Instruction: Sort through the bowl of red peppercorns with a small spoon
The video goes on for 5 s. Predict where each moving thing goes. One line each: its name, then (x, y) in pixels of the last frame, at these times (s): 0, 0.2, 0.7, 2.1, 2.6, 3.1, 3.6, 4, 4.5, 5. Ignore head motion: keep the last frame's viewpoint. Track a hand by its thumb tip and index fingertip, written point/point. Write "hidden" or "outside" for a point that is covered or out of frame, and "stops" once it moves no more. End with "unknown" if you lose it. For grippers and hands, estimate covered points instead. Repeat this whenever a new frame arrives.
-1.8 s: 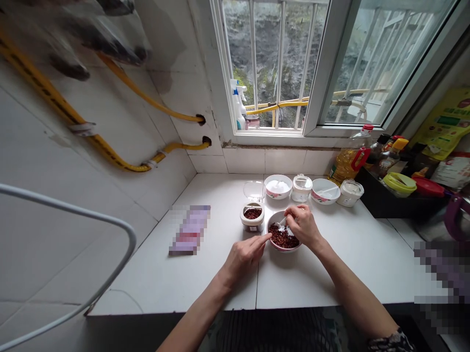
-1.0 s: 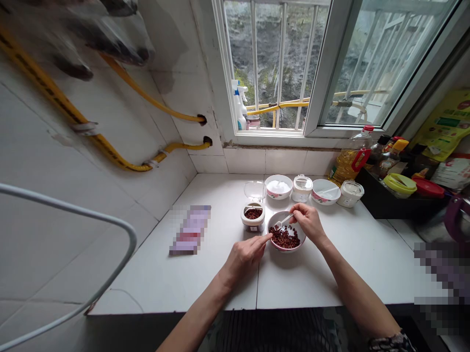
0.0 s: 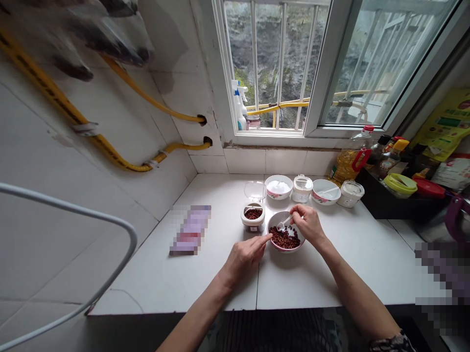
small white plastic spoon: (287, 220) (288, 220) (286, 220) (286, 219) (288, 220) (287, 218) (267, 212) (289, 216) (284, 219) (284, 224)
right hand: (295, 214)/(290, 217) (296, 213)/(290, 217) (296, 212)/(292, 213) (295, 212)/(291, 213) (295, 214)/(291, 216) (296, 210)/(293, 211) (280, 215)/(273, 216) (295, 212)/(290, 215) (294, 212)/(290, 213) (292, 216)/(288, 219)

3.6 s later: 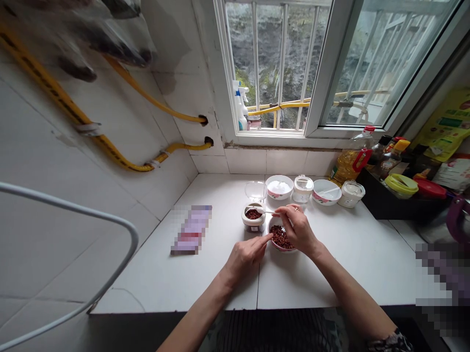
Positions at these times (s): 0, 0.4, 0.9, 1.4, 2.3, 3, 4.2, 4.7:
small white plastic spoon: (267, 212) (290, 217) (284, 219) (284, 224) (284, 220) (271, 203) (298, 220) (293, 220)
right hand: (281, 215)/(274, 216) (295, 212)/(290, 215) (295, 212)/(291, 213) (293, 216)/(289, 219) (295, 211)/(291, 214) (285, 201)/(282, 202) (302, 217)/(298, 222) (298, 215)/(292, 220)

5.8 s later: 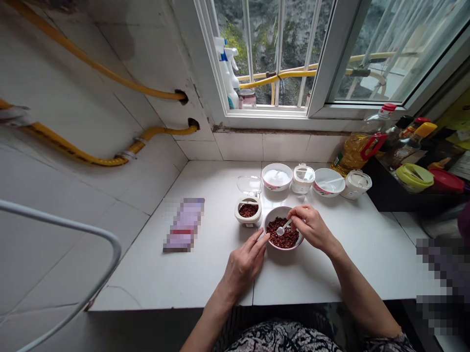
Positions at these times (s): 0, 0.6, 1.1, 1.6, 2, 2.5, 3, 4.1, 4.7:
small white plastic spoon: (286, 226) (284, 229) (286, 228) (279, 209) (263, 208) (278, 222) (280, 220) (282, 211) (280, 223)
right hand: (294, 216)/(288, 223) (293, 219)/(289, 225) (292, 218)/(289, 221) (291, 202)/(288, 204) (279, 209)/(269, 210) (286, 214)/(280, 220) (289, 210)/(286, 214) (292, 206)/(285, 210) (288, 213)/(284, 220)

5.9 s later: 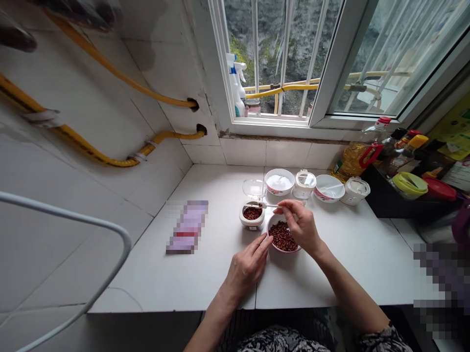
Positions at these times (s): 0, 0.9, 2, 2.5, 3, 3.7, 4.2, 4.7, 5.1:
small white plastic spoon: (269, 206) (286, 226) (287, 222) (276, 206) (281, 209) (285, 223) (287, 222) (288, 221) (272, 206)
right hand: (282, 207)/(277, 207) (293, 217)/(289, 222) (295, 214)/(291, 217) (291, 202)/(288, 204) (293, 207)/(288, 209) (294, 214)/(292, 216) (296, 215)/(291, 218) (297, 213)/(294, 215) (283, 206)/(277, 205)

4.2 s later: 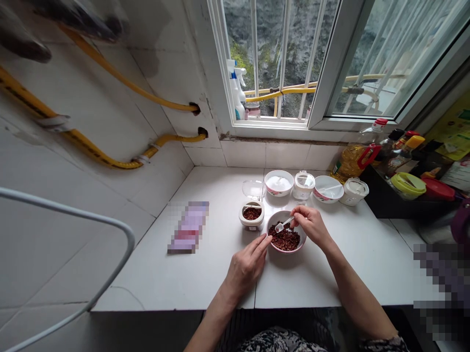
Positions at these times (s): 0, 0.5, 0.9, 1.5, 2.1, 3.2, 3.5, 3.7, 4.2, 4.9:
small white plastic spoon: (286, 222) (287, 221) (271, 206) (285, 224) (284, 225) (282, 213) (282, 230) stops
right hand: (295, 215)/(291, 218) (296, 213)/(293, 215) (282, 206)/(276, 205) (293, 217)/(287, 222) (292, 217)/(288, 220) (294, 209)/(288, 211) (290, 219)/(285, 226) (289, 220)/(283, 226) (288, 220)/(282, 226) (291, 217)/(288, 220)

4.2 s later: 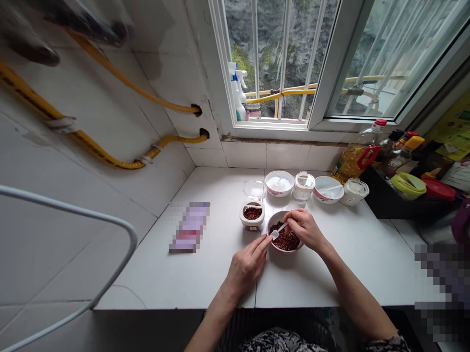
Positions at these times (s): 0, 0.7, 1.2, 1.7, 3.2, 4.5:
small white plastic spoon: (281, 229) (283, 227) (279, 211) (277, 209) (283, 221) (283, 230)
right hand: (288, 220)/(282, 226) (292, 217)/(288, 220) (290, 205)/(287, 207) (290, 209)/(282, 210) (292, 213)/(288, 216) (291, 220)/(286, 226)

